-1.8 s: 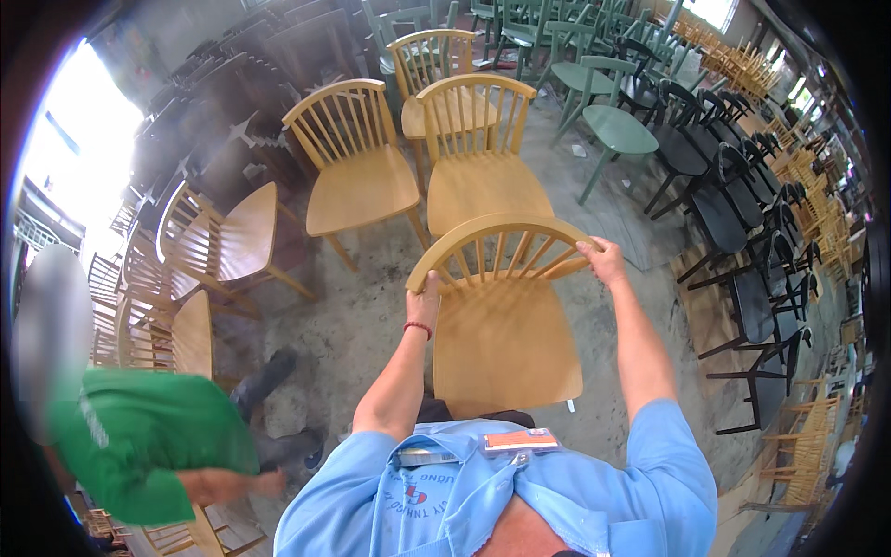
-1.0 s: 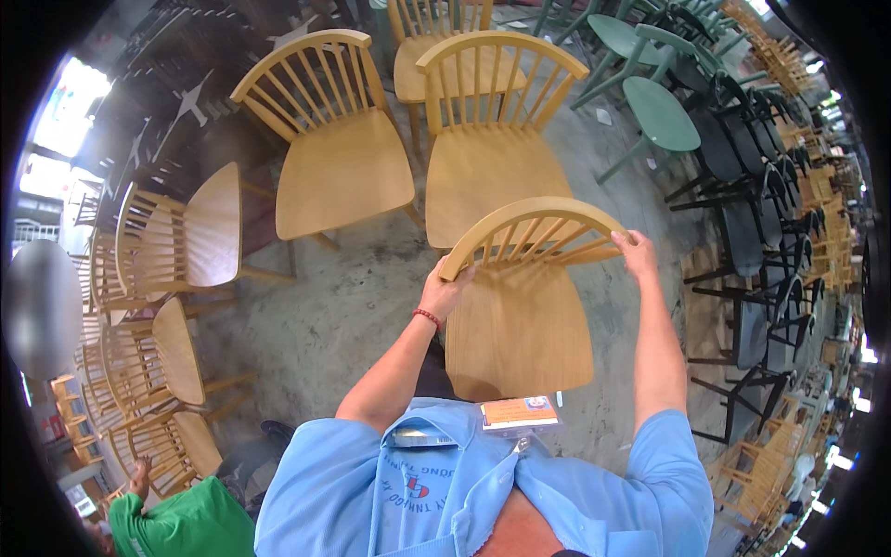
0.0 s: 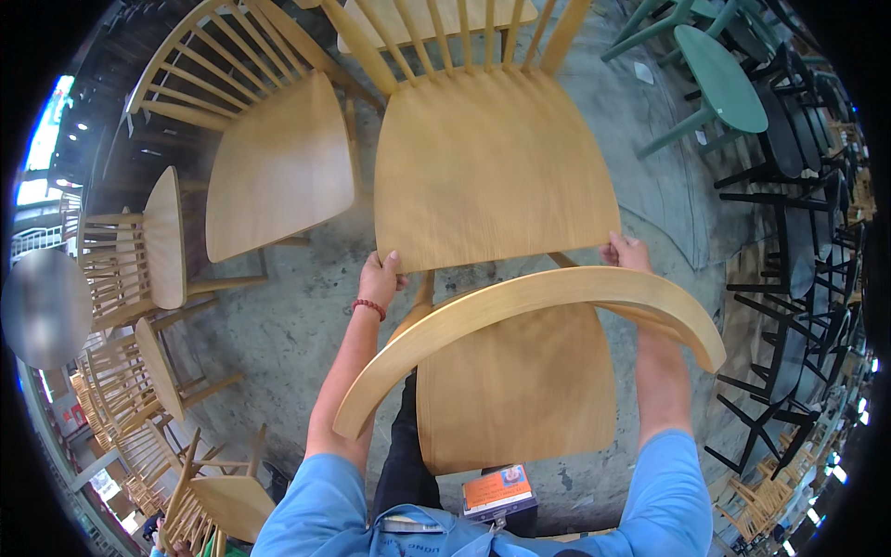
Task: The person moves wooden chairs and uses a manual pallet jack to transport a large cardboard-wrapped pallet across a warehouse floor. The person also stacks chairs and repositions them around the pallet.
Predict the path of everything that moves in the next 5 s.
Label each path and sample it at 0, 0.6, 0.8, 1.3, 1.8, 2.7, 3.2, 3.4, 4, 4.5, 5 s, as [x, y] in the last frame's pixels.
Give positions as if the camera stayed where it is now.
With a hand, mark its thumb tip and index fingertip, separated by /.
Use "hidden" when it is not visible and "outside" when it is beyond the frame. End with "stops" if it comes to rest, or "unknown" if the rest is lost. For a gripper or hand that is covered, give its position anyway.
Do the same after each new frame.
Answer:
light wooden spindle-back chair: [518, 365] [521, 357] [517, 341] [522, 353] stops
light wooden spindle-back chair: [490, 146] [417, 92] stops
light wooden spindle-back chair: hidden hidden hidden hidden [215, 516] [215, 516] [215, 516] [215, 516] [211, 516] [216, 538] [244, 546]
left hand: [396, 251]/[397, 255] [432, 367]/[423, 361] [438, 363]/[425, 352] [426, 481]/[424, 470] [381, 543]/[383, 533] outside [302, 554]/[306, 551] outside outside outside outside
right hand: [611, 232]/[603, 241] [603, 352]/[603, 359] [607, 331]/[606, 334] [566, 347]/[570, 340] [446, 447]/[450, 438] [272, 452]/[272, 446] [228, 494]/[230, 488] [220, 497]/[223, 490] [171, 494]/[171, 492] [180, 521]/[178, 518] outside

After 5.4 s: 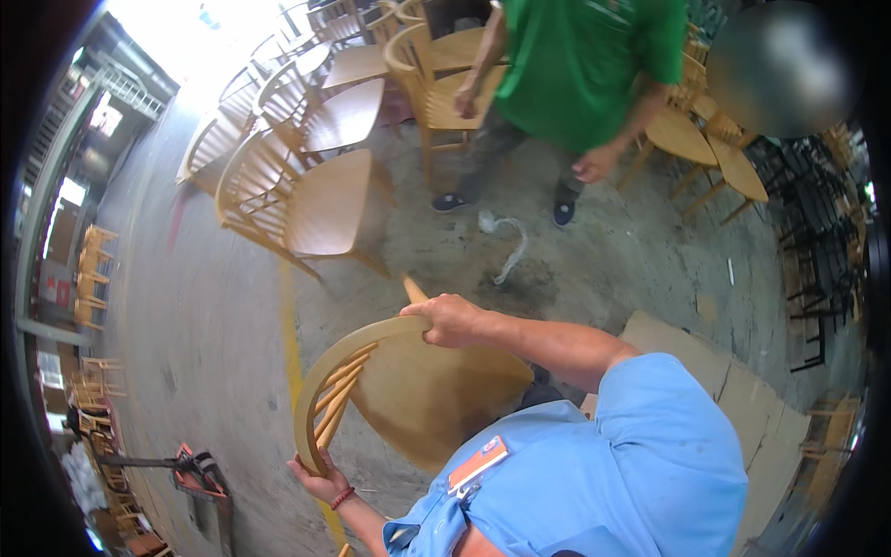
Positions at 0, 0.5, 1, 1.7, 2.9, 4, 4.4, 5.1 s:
light wooden spindle-back chair: [415, 390] [554, 313] [614, 203] [592, 108] [590, 88] [599, 90] stops
left hand: [286, 463]/[297, 450] [401, 293]/[413, 294] [521, 130]/[529, 137] [540, 46]/[542, 52] [547, 149]/[544, 157] [565, 98]/[563, 102] [591, 113]/[588, 118] [682, 185]/[677, 189]
right hand: [431, 334]/[403, 314] [618, 277]/[608, 253] [693, 195]/[687, 175] [655, 86]/[650, 77] [614, 59]/[611, 56] [621, 173]/[618, 177] [625, 168]/[621, 171] [632, 267]/[607, 261]

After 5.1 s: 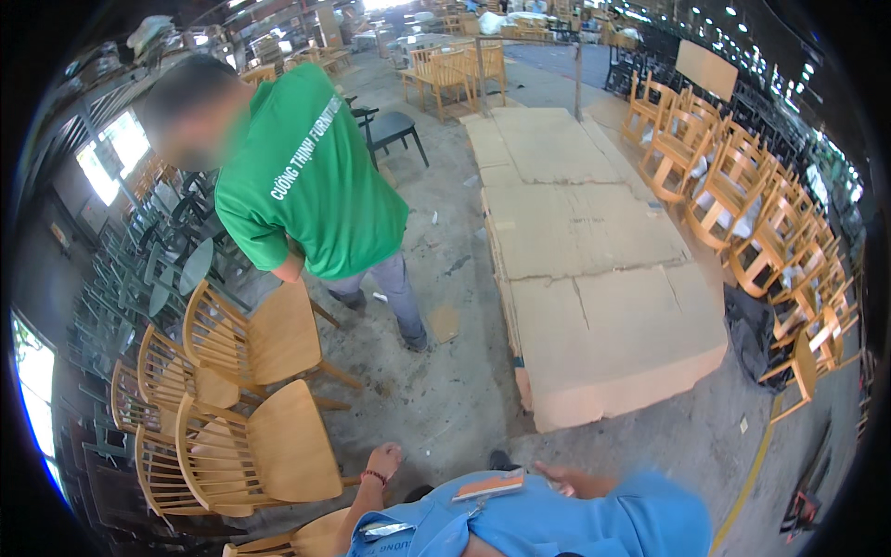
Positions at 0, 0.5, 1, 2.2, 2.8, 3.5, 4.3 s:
cardboard-covered platform cart with metal handle: [592, 258] [592, 258] [592, 258] [592, 258] [592, 258] [492, 54] [514, 44]
left hand: [399, 447]/[402, 447] [394, 416]/[392, 418] [381, 255]/[381, 258] [392, 122]/[394, 123] [408, 124]/[407, 127] [429, 86]/[429, 88] [540, 46]/[545, 46]
right hand: [534, 467]/[540, 491] [483, 308]/[489, 315] [509, 321]/[507, 324] [475, 180]/[477, 183] [491, 75]/[494, 78] [503, 47]/[508, 49] [496, 49]/[502, 51]

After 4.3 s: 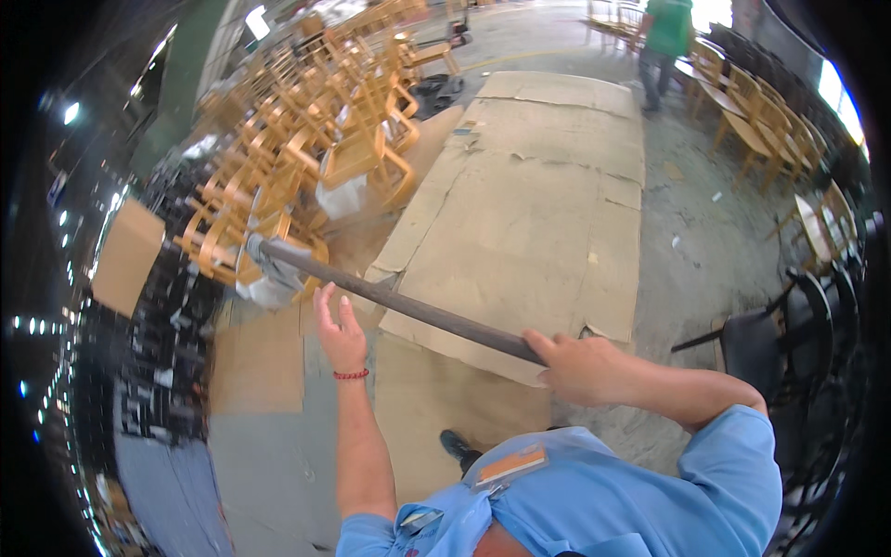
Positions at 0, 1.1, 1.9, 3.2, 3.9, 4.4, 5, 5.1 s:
cardboard-covered platform cart with metal handle: [529, 216] [510, 127] [521, 86] [555, 35] [546, 22] [556, 15] [558, 7] [556, 7]
left hand: [345, 298]/[332, 285] [383, 175]/[380, 179] [472, 111]/[464, 118] [485, 39]/[482, 44] [504, 27]/[501, 31] [509, 19]/[506, 23] [526, 11]/[523, 14] [530, 12]/[528, 15]
right hand: [544, 377]/[539, 335] [641, 215]/[646, 218] [645, 115]/[652, 121] [609, 48]/[614, 53] [604, 31]/[609, 35] [597, 21]/[599, 25] [600, 12]/[602, 15] [601, 11]/[603, 14]

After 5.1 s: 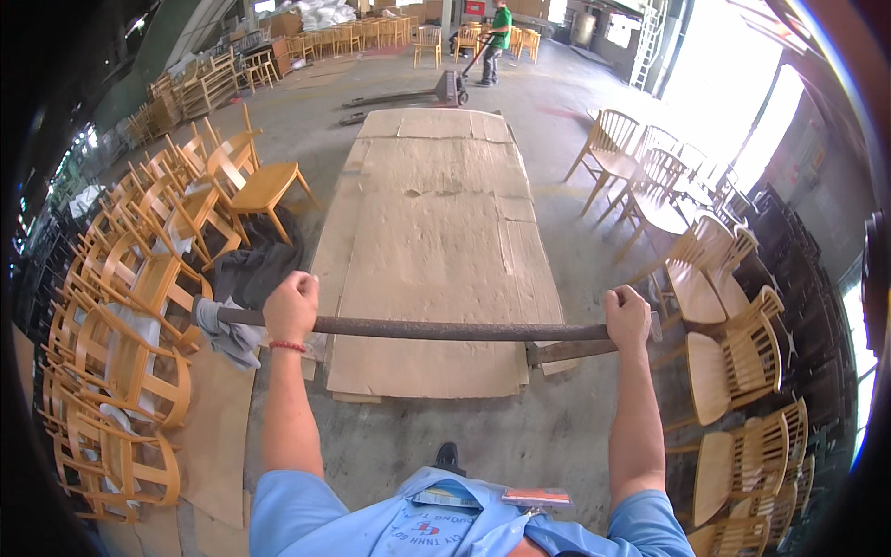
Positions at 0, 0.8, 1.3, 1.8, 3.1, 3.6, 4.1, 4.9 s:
cardboard-covered platform cart with metal handle: [434, 248] [506, 129] [487, 89] [464, 71] [375, 53] [337, 53] [297, 65] [252, 71]
left hand: [314, 274]/[309, 280] [411, 162]/[404, 167] [490, 109]/[488, 107] [462, 85]/[460, 84] [346, 67]/[344, 73] [313, 58]/[311, 65] [283, 66]/[282, 70] [235, 75]/[234, 80]
right hand: [615, 289]/[616, 293] [616, 138]/[619, 141] [539, 97]/[540, 102] [505, 72]/[507, 78] [405, 41]/[406, 45] [365, 40]/[365, 42] [329, 46]/[330, 48] [277, 54]/[278, 55]

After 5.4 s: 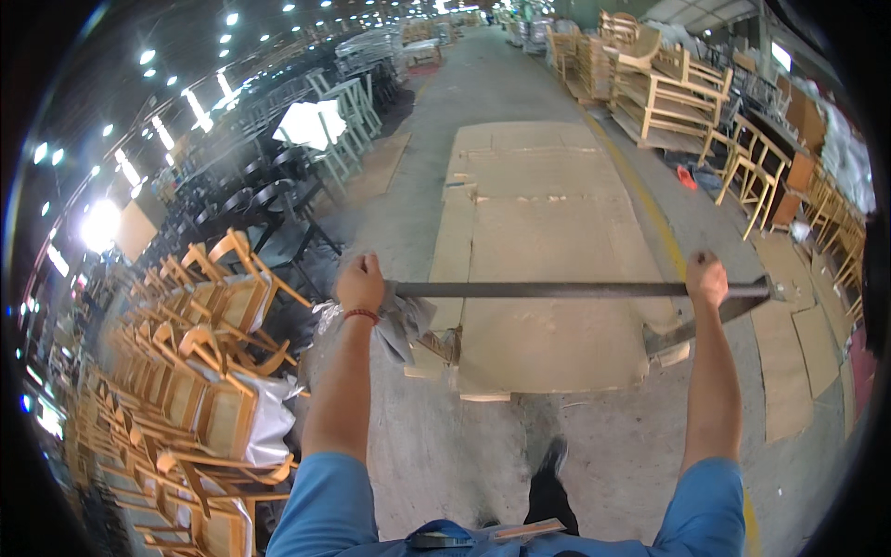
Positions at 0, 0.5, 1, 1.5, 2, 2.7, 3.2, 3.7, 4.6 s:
cardboard-covered platform cart with metal handle: [546, 251] [545, 193] [509, 149] [510, 105] [500, 70] [495, 54] [489, 49] [488, 44] [484, 39]
left hand: [376, 251]/[373, 262] [398, 155]/[387, 162] [414, 113]/[406, 114] [429, 87]/[424, 91] [442, 70]/[439, 74] [452, 57]/[451, 60] [457, 50]/[456, 53] [478, 42]/[477, 44] [475, 41]/[474, 44]
right hand: [699, 254]/[702, 258] [627, 143]/[636, 144] [589, 102]/[603, 105] [563, 78]/[574, 81] [546, 63]/[550, 67] [531, 50]/[535, 53] [525, 44]/[528, 46] [518, 41]/[521, 43] [517, 35]/[519, 36]

